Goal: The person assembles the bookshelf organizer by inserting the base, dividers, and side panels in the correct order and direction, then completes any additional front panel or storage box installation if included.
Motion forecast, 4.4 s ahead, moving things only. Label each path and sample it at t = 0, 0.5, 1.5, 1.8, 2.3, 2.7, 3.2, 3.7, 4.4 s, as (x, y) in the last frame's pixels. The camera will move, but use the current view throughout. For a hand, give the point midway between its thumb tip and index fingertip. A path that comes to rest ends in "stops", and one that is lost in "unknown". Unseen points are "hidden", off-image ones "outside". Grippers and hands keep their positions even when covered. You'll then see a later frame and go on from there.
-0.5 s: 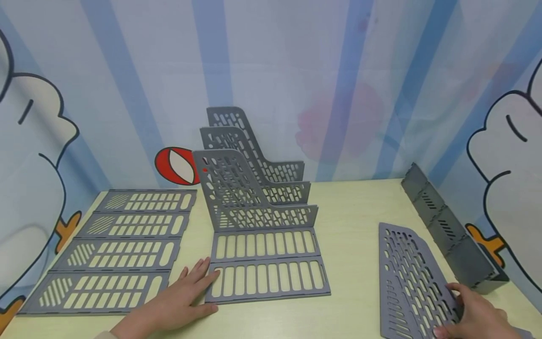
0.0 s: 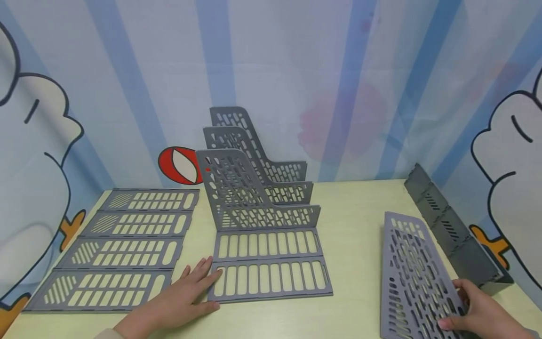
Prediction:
gray perforated L-shaped divider: (421, 284) (401, 259) (362, 208) (359, 208) (358, 211) (360, 215) (362, 218) (363, 221) (358, 220)

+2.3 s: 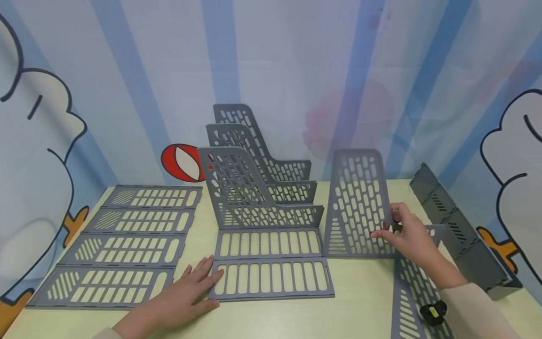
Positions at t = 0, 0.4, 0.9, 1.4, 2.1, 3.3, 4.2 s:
gray perforated L-shaped divider: (362, 211) (364, 215) (367, 218) (368, 221) (362, 220) (339, 221) (311, 221)
right hand: (369, 219) (371, 224) (374, 229) (375, 231) (370, 231) (348, 233) (326, 234)

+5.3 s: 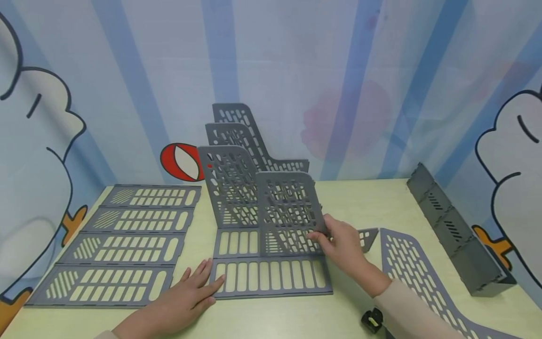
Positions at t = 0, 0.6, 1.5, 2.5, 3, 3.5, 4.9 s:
gray perforated L-shaped divider: (293, 219) (274, 222) (254, 220) (245, 219) (240, 220) stops
right hand: (310, 231) (292, 234) (277, 233) (269, 232) (264, 233) (263, 234) (356, 253)

